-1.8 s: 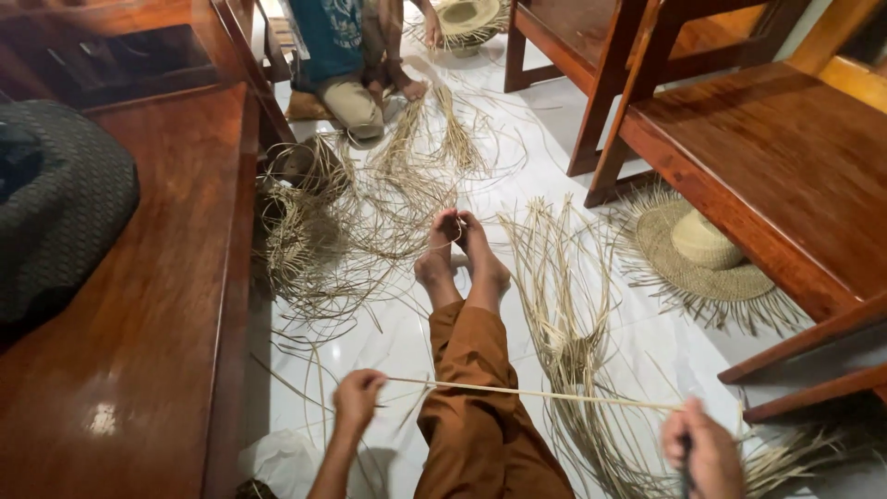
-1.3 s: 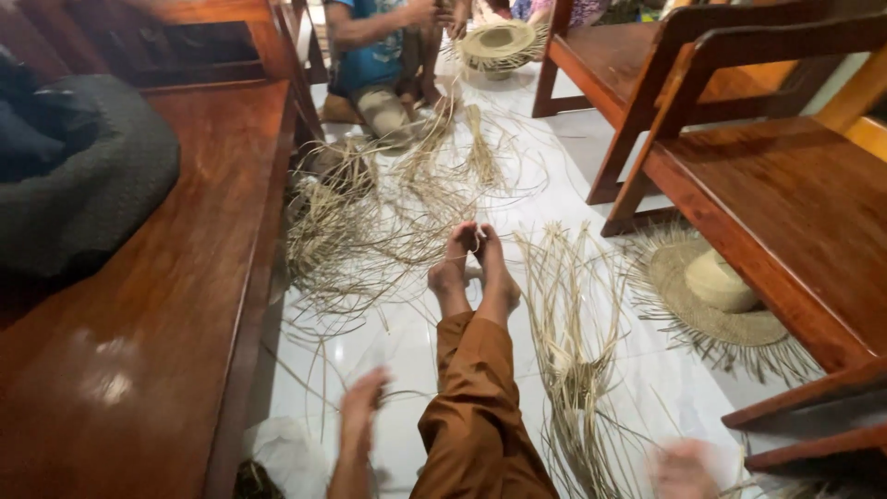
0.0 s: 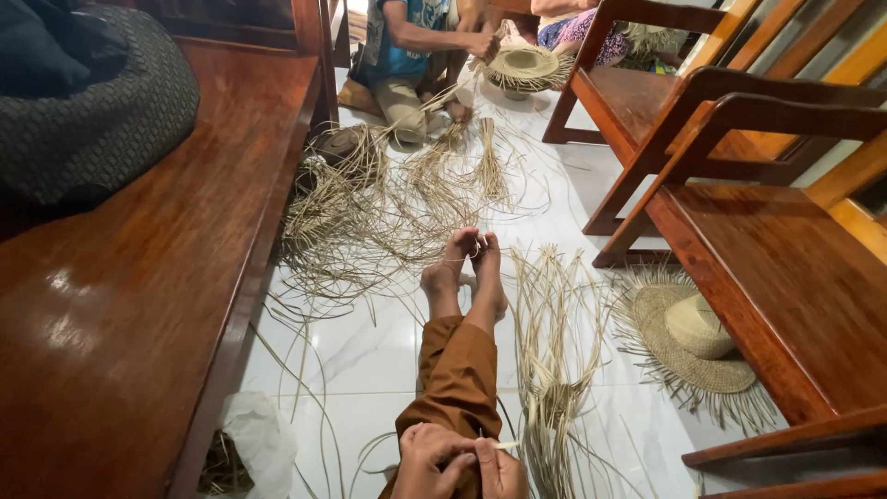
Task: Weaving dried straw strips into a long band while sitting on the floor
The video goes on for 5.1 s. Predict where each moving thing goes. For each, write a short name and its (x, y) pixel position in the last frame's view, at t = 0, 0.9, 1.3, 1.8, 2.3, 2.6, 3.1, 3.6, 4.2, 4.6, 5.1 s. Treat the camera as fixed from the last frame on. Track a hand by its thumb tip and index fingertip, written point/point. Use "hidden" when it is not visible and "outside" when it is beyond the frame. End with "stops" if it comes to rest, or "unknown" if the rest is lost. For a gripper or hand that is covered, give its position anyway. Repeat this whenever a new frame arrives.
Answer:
long pale straw strip: (502, 445) (495, 420) (466, 428) (412, 445) (511, 447) (491, 449) (511, 433) (480, 416) (449, 416) (476, 412) (468, 427)
left hand: (471, 461)/(470, 453) (356, 386)/(360, 387) (326, 369)/(326, 368) (494, 443)/(489, 450) (485, 457)/(483, 453) (464, 445)/(463, 444) (319, 376)/(317, 380) (433, 435)/(437, 429) (468, 471)/(469, 457) (472, 466)/(470, 461) (467, 468)/(466, 467)
right hand: (482, 447)/(472, 457) (598, 387)/(577, 408) (494, 231)/(477, 228) (504, 442)/(487, 466) (504, 453)/(489, 462) (530, 455)/(513, 485) (509, 257)/(493, 236) (507, 467)/(513, 448) (485, 461)/(478, 458) (481, 462)/(475, 475) (493, 464)/outside

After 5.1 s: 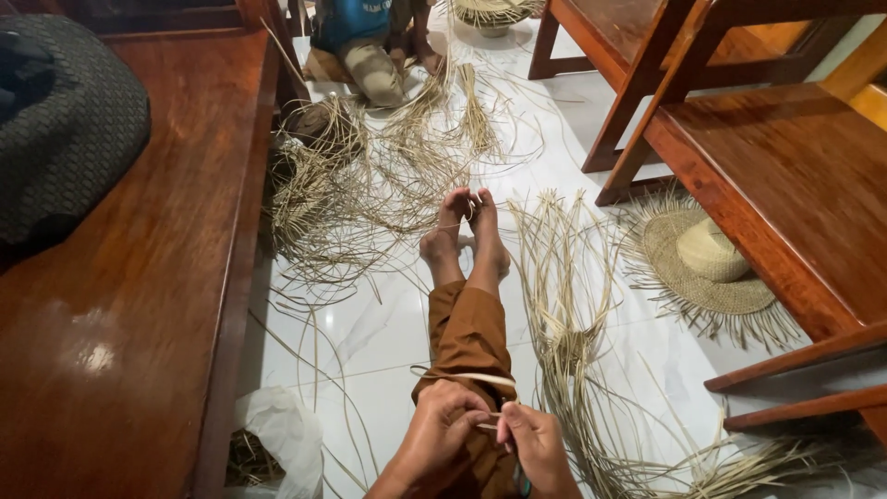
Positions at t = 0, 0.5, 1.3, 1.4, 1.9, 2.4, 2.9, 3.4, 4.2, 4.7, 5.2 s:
small teal-handled scissors: (523, 478) hidden hidden hidden hidden hidden hidden hidden outside stops
long pale straw strip: (478, 378) (494, 388) (461, 370) (478, 389) (493, 418) (508, 376) (533, 389) (482, 415) (495, 391) (540, 375) (545, 376)
left hand: (482, 417)/(481, 416) (385, 370)/(388, 368) (441, 370)/(442, 366) (464, 396)/(468, 391) (488, 424)/(496, 408) (404, 357)/(406, 350) (332, 354)/(333, 356) (331, 339)/(337, 337) (477, 382)/(479, 389) (488, 379)/(488, 373) (476, 404)/(477, 399)
right hand: (509, 408)/(502, 443) (628, 412)/(614, 451) (498, 414)/(491, 391) (500, 421)/(497, 400) (498, 425)/(491, 421) (574, 396)/(576, 391) (764, 437)/(769, 436) (612, 283)/(599, 282) (538, 335)/(537, 335) (512, 360)/(507, 360) (584, 356)/(579, 356)

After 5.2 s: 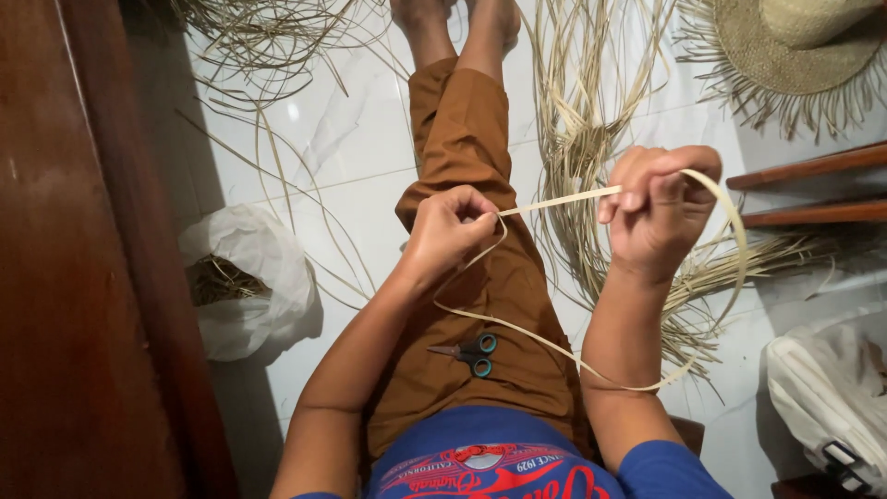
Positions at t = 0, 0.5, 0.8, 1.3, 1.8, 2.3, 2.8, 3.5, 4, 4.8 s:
long pale straw strip: (596, 194) (609, 186) (587, 194) (486, 224) (355, 219) hidden hidden hidden hidden hidden
bundle of dried straw strips: (721, 270) (721, 270) (721, 270) (721, 270) (721, 270) (721, 270) (721, 270) (740, 277) (735, 261) (752, 288)
left hand: (492, 225)/(494, 218) (466, 212)/(470, 210) (391, 186)/(399, 180) (215, 106)/(223, 95) outside (525, 134)/(540, 99) (562, 181)/(567, 167) (629, 210)/(640, 201) (667, 281)/(671, 274) (456, 129)/(482, 107)
right hand: (674, 170)/(661, 168) (724, 179)/(721, 161) (806, 198)/(794, 196) (658, 311)/(651, 309) (398, 282)/(395, 274) (395, 304)/(391, 289) (692, 282)/(696, 291) (747, 262)/(730, 275) (759, 241)/(736, 253) (760, 275)/(746, 289)

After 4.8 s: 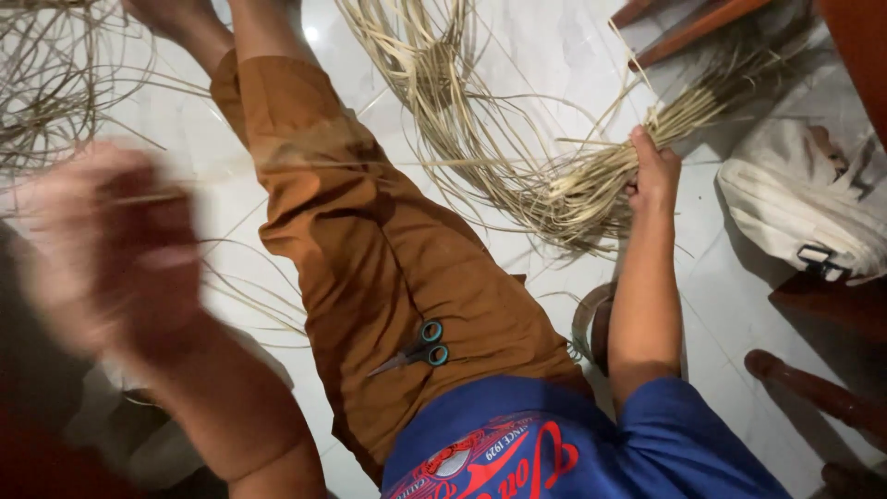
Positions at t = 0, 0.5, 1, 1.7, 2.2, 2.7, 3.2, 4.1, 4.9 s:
small teal-handled scissors: (420, 351) (420, 351) (420, 351) (420, 351) (398, 352) (416, 348) (404, 245) (394, 246) (370, 268)
long pale straw strip: (312, 155) (277, 110) (320, 173) (355, 189) (363, 190) (287, 169) (269, 192) (307, 211) (212, 202)
bundle of dried straw strips: (644, 143) (579, 144) stops
left hand: (91, 222)/(106, 179) (300, 174)/(308, 177) (375, 223)/(369, 229) (379, 229)/(367, 238) (363, 220)/(366, 208) (279, 201)/(300, 184) (252, 205)/(279, 188) (270, 243)/(261, 222) (275, 257)/(270, 254)
right hand: (644, 128)/(639, 147) (470, 214)/(474, 196) (406, 237)/(404, 210) (402, 230)/(397, 225) (383, 374)/(379, 346) (396, 370)/(377, 363) (358, 241)/(349, 228) (321, 216)/(325, 238) (303, 235)/(317, 273)

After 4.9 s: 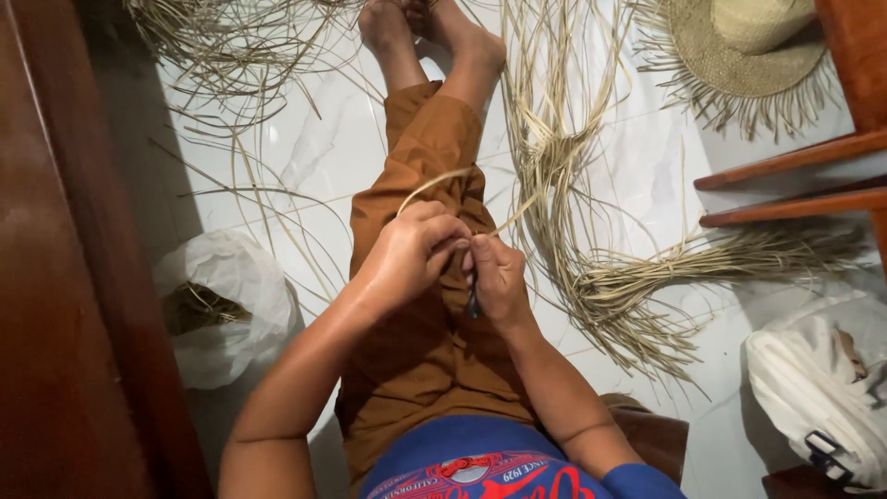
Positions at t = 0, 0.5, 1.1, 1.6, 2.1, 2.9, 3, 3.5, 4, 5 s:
small teal-handled scissors: (473, 288) (550, 289) (686, 319) (588, 303) (478, 285) (453, 300) (470, 297) (679, 275) (697, 282) (738, 300)
long pale straw strip: (437, 180) (480, 216) (420, 127) (471, 228) (424, 224) (456, 236) (444, 236) (398, 185) (510, 220) (393, 198)
left hand: (465, 240)/(461, 236) (403, 206)/(402, 202) (263, 174)/(270, 172) (434, 245)/(437, 240) (378, 229)/(377, 224) (413, 248)/(414, 243) (398, 237)/(399, 234) (264, 180)/(272, 179) (439, 246)/(438, 240) (238, 192)/(243, 183)
right hand: (480, 235)/(465, 269) (571, 222)/(543, 257) (755, 282)/(720, 294) (449, 236)/(436, 264) (481, 216)/(465, 251) (455, 235)/(442, 271) (481, 227)/(461, 270) (707, 240)/(705, 248) (442, 241)/(432, 254) (818, 275)/(781, 276)

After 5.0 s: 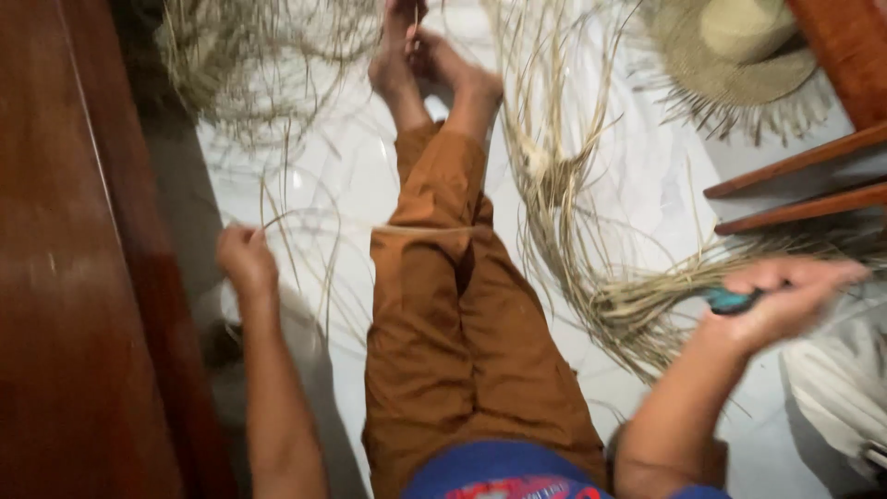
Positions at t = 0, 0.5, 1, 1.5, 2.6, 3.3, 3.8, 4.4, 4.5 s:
small teal-handled scissors: (737, 295) (476, 331) (479, 328) (565, 290) (520, 316) (572, 299) (513, 270) (563, 268) (589, 270)
long pale straw strip: (402, 230) (486, 264) (487, 253) (482, 245) (485, 267) (471, 201) (541, 233) (534, 213) (534, 207)
left hand: (262, 238)/(267, 230) (456, 275)/(457, 273) (460, 278)/(457, 274) (405, 259)/(405, 254) (455, 277)/(468, 270) (414, 231)/(412, 227) (510, 242)/(507, 240) (498, 206)/(498, 203) (476, 194)/(476, 191)
right hand: (820, 263)/(784, 268) (461, 260)/(449, 301) (466, 268)/(462, 301) (577, 219)/(558, 261) (506, 244)/(500, 287) (584, 275)/(562, 262) (517, 232)/(506, 252) (593, 215)/(562, 247) (619, 219)/(587, 249)

